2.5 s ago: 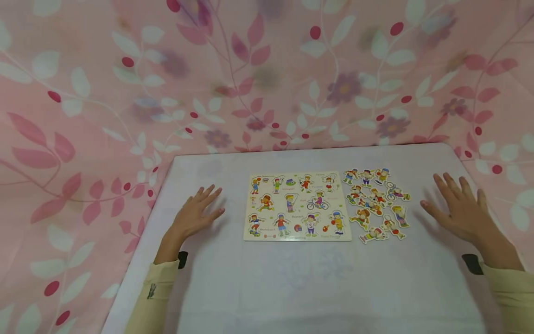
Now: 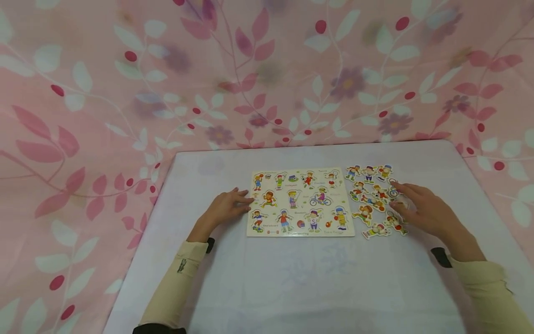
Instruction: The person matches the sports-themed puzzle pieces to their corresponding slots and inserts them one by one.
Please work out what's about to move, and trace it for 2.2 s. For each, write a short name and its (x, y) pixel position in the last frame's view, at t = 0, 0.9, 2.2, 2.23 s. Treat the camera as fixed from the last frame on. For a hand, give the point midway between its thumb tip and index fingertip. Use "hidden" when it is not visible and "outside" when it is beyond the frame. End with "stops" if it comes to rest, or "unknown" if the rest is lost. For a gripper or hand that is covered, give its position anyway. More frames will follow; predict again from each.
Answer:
basketball player puzzle piece: (373, 201) (370, 200) (335, 192) (332, 192)
right hand: (391, 197) (372, 206) (333, 194) (333, 194)

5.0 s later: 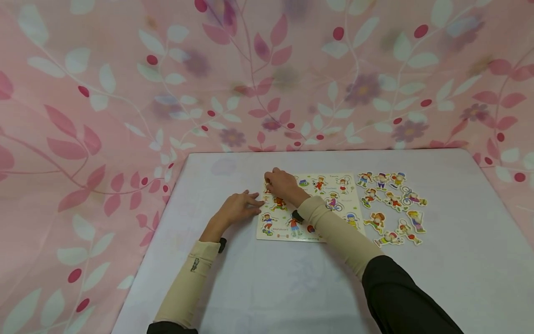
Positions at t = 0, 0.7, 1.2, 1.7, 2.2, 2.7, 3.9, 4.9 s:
green-shirted racket player puzzle piece: (390, 238) (390, 238) (390, 238) hidden hidden hidden (386, 240) (360, 216)
right hand: (265, 185) (271, 184) (283, 190) (300, 201) (329, 211) (358, 223) (388, 243) (359, 221)

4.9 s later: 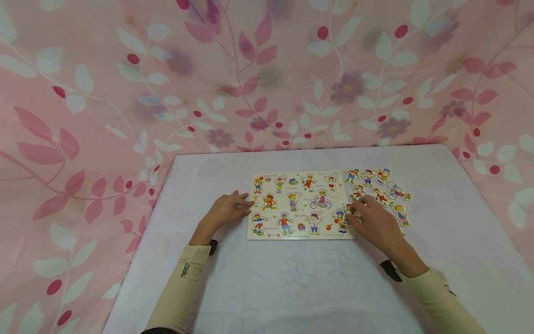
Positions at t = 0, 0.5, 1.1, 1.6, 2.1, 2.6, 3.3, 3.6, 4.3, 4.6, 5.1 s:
green-shirted racket player puzzle piece: (348, 212) (326, 201) (305, 192) (293, 185) (283, 184) stops
right hand: (347, 218) (325, 207) (302, 193) (289, 184) (281, 183) (278, 186) (277, 186) (278, 186) (289, 187) (301, 190) (326, 191)

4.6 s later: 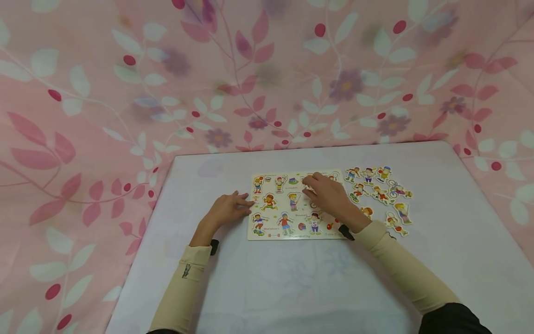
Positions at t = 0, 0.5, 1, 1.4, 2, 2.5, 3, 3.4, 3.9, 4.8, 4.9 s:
red-shirted soccer player puzzle piece: (380, 195) (380, 195) (380, 194) (381, 194) (381, 194) (381, 193) (370, 187) (349, 186) (327, 185) (312, 183) (311, 183)
right hand: (301, 189) (326, 191) (351, 189) (367, 191) (379, 195) (380, 196) (370, 190) (350, 185) (327, 184) (310, 183) (310, 183)

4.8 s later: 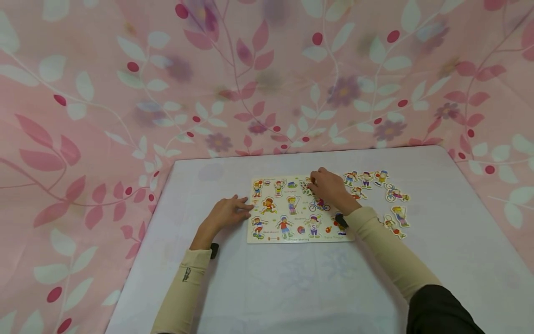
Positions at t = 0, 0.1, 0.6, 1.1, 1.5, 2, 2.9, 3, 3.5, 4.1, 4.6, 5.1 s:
red-capped athlete puzzle piece: (394, 228) (394, 228) (394, 228) (394, 228) (394, 228) hidden hidden hidden (391, 225) (393, 225) (391, 224) (384, 216)
right hand: (309, 186) (308, 186) (306, 186) (306, 185) (313, 188) (330, 195) (364, 212) (369, 215) (386, 227) (393, 233) (394, 231) (385, 222)

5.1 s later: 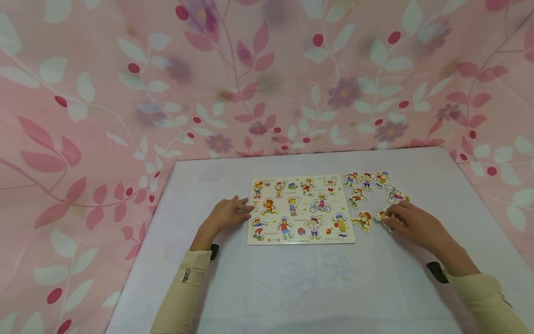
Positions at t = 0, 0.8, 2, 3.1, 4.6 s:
red-capped athlete puzzle piece: (385, 218) (356, 199) (331, 187) stops
right hand: (386, 224) (357, 200) (329, 186) (330, 188) (349, 209)

